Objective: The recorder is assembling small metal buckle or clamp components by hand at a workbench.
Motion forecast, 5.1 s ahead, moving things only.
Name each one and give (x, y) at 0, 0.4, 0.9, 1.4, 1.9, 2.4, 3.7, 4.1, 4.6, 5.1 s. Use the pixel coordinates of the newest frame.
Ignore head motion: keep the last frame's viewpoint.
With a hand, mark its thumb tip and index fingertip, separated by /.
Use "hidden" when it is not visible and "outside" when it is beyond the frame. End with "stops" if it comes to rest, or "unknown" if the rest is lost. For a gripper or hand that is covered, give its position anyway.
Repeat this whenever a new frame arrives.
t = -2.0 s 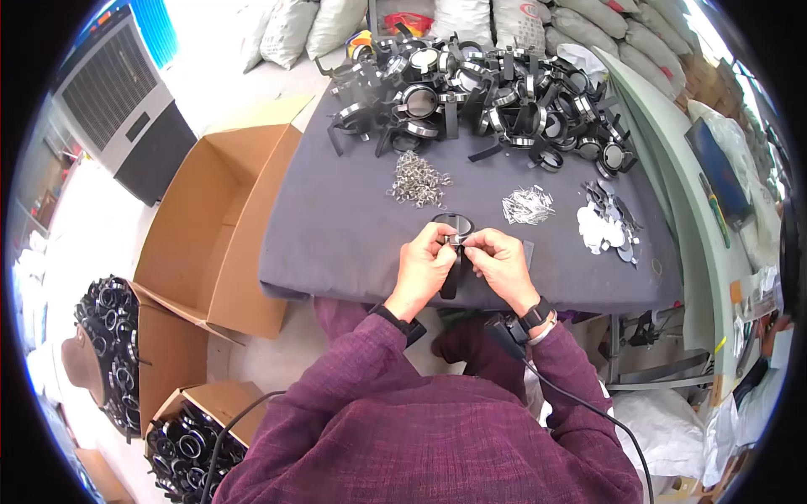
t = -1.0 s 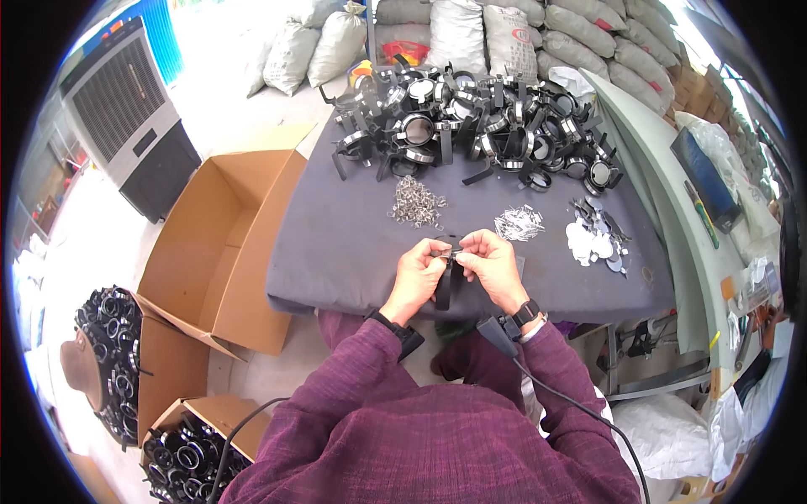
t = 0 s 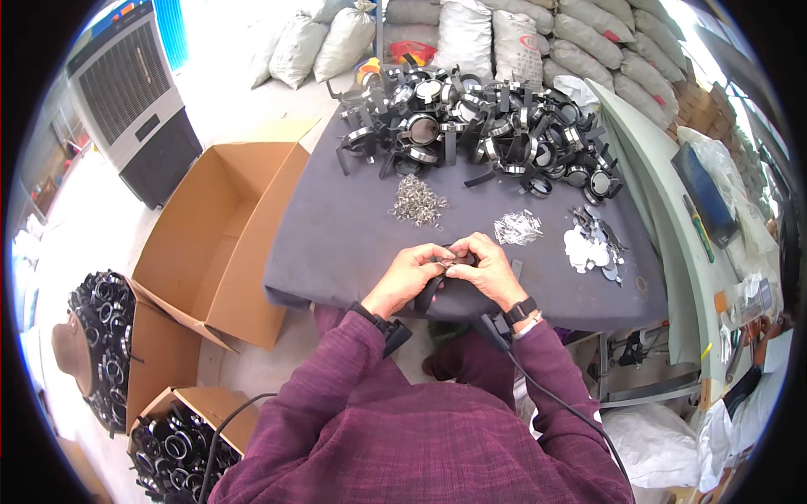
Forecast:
black-handled steel ring with lid: (448, 265) (456, 261) (453, 258) (446, 254) (441, 253) (449, 132) hidden hidden hidden hidden
flat dark rectangular tool: (516, 268) (518, 271) (468, 268) (453, 255) (450, 242) (513, 270) stops
left hand: (447, 265)/(452, 258) (444, 266)/(436, 254) (443, 260)/(442, 258) (437, 261)/(434, 260) (442, 262)/(430, 251) (454, 116)/(457, 119) (165, 383)/(164, 378) (258, 474)/(248, 462) (236, 472)/(228, 468) (179, 326)/(182, 330)
right hand: (449, 272)/(456, 253) (518, 281)/(528, 265) (473, 275)/(470, 267) (453, 264)/(456, 252) (447, 253)/(446, 249) (513, 272)/(518, 274) (525, 257)/(526, 244) (534, 259)/(535, 246) (531, 262)/(531, 248) (522, 271)/(524, 252)

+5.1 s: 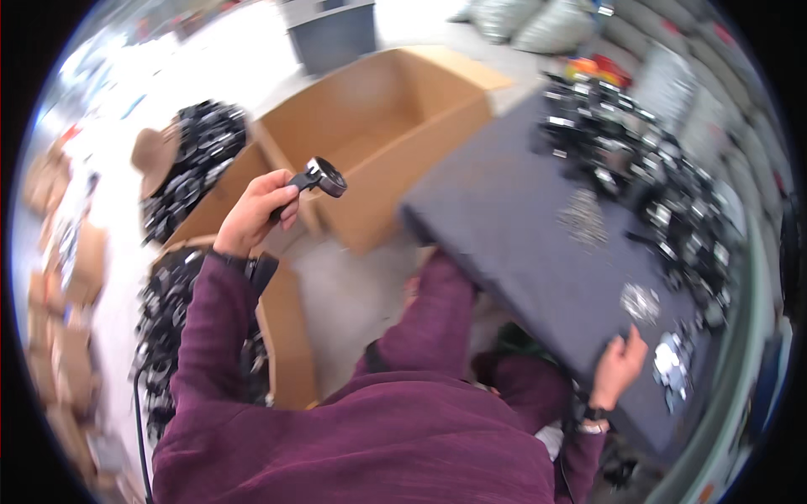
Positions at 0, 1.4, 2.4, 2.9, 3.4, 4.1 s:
black-handled steel ring: (320, 179) (576, 273) (591, 284) (580, 286) (583, 280) (582, 278)
round metal lid disc: hidden hidden (649, 356) (623, 315) (590, 270) (587, 270)
left hand: (296, 188)/(296, 193) (555, 290)/(577, 264) (579, 304)/(592, 258) (574, 309)/(586, 254) (574, 309)/(587, 277) (578, 290)/(585, 283)
right hand: (620, 342)/(633, 327) (669, 354)/(669, 350) (645, 371)/(648, 370) (595, 291)/(598, 291) (591, 298)/(595, 295) (600, 285)/(603, 283)

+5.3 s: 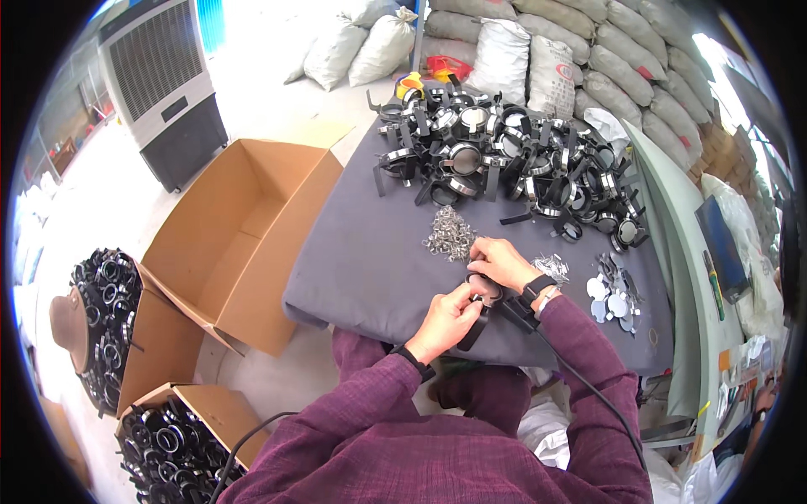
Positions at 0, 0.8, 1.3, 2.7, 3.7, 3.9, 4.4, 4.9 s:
black-handled steel ring: (483, 292) (465, 291) (472, 289) hidden (468, 288) stops
left hand: (478, 301)/(484, 291) (460, 299)/(467, 290) (459, 294)/(468, 286) unknown
right hand: (474, 265)/(478, 261) (503, 278)/(508, 276) (543, 313)/(544, 314) (538, 327)/(540, 328) (540, 319)/(543, 318) stops

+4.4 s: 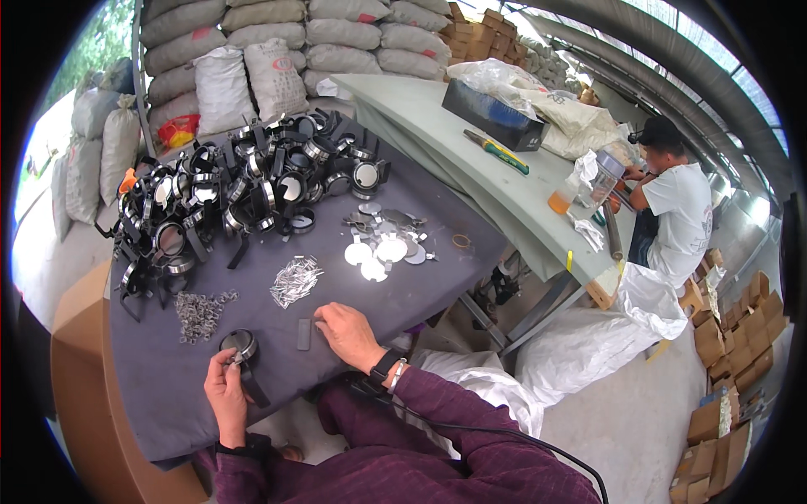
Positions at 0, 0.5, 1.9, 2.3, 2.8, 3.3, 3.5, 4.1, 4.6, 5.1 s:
black-handled steel ring: (240, 350) (240, 347) (239, 348) (240, 347) (241, 347) (232, 356) (256, 347) (249, 345) stops
left hand: (231, 363)/(233, 351) (234, 358)/(237, 348) (234, 365)/(235, 352) (233, 364)/(235, 351) (233, 362)/(236, 350) (229, 368)/(230, 354) (247, 354)/(249, 342) stops

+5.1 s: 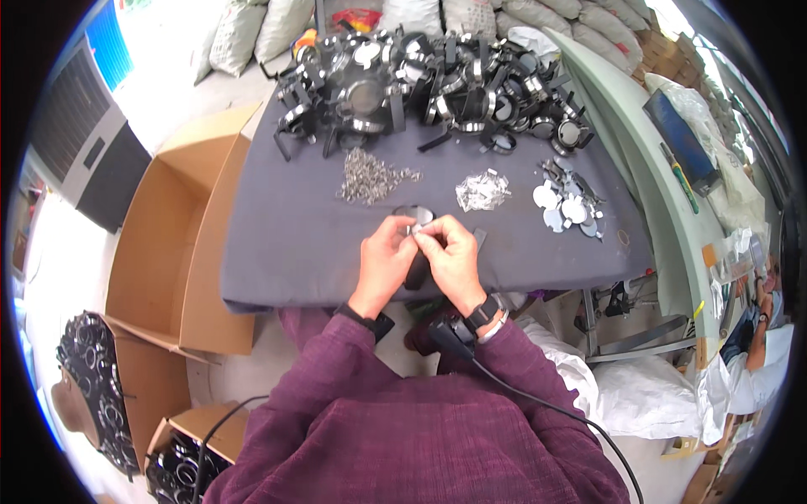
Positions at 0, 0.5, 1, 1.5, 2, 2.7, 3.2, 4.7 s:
black-handled steel ring: (414, 227) (415, 226) (411, 226) (420, 223) (405, 225) (404, 227) (393, 234) (415, 231)
thin metal pin: hidden hidden hidden (512, 194) (506, 192) (497, 188) hidden (421, 232)
left hand: (410, 236)/(413, 223) (414, 236)/(414, 225) (411, 237)/(413, 224) (413, 236)/(415, 224) (396, 236)/(400, 226) (394, 235)/(398, 226) (386, 241)/(391, 231) (409, 237)/(413, 229)
right hand: (420, 236)/(425, 236) (433, 238)/(430, 227) (433, 243)/(429, 228) (518, 204)/(517, 198) (496, 200)/(495, 195) (504, 212)/(502, 206) (479, 249)/(474, 242) (428, 237)/(428, 225)

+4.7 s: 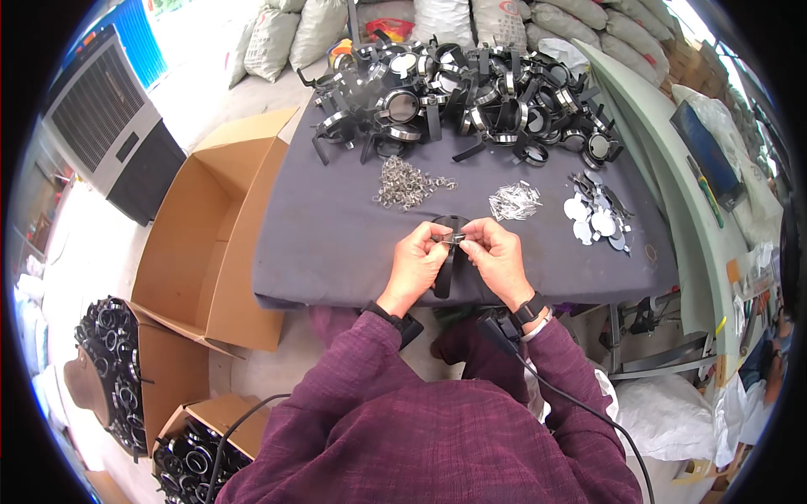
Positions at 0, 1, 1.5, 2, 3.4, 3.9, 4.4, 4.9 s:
black-handled steel ring: (450, 237) (450, 246) (455, 243) (459, 249) (434, 263) (442, 255) (422, 247) (456, 243)
flat dark rectangular tool: hidden hidden (505, 245) (496, 257) (448, 251) (453, 244) (494, 242) (526, 241)
round metal lid disc: (450, 227) (457, 234) (460, 238) (464, 245) hidden hidden hidden hidden
left hand: (444, 243)/(448, 235) (444, 249)/(452, 242) (443, 245)/(438, 241) (443, 249)/(440, 250) (446, 272)/(435, 258) (452, 261)/(438, 249) (434, 252)/(424, 246) (436, 229)/(431, 234)
right hand: (463, 244)/(463, 232) (461, 251)/(464, 235) (503, 250)/(511, 231) (498, 267)/(503, 257) (451, 264)/(450, 250) (452, 260)/(456, 246) (439, 249)/(444, 236) (524, 245)/(531, 249)

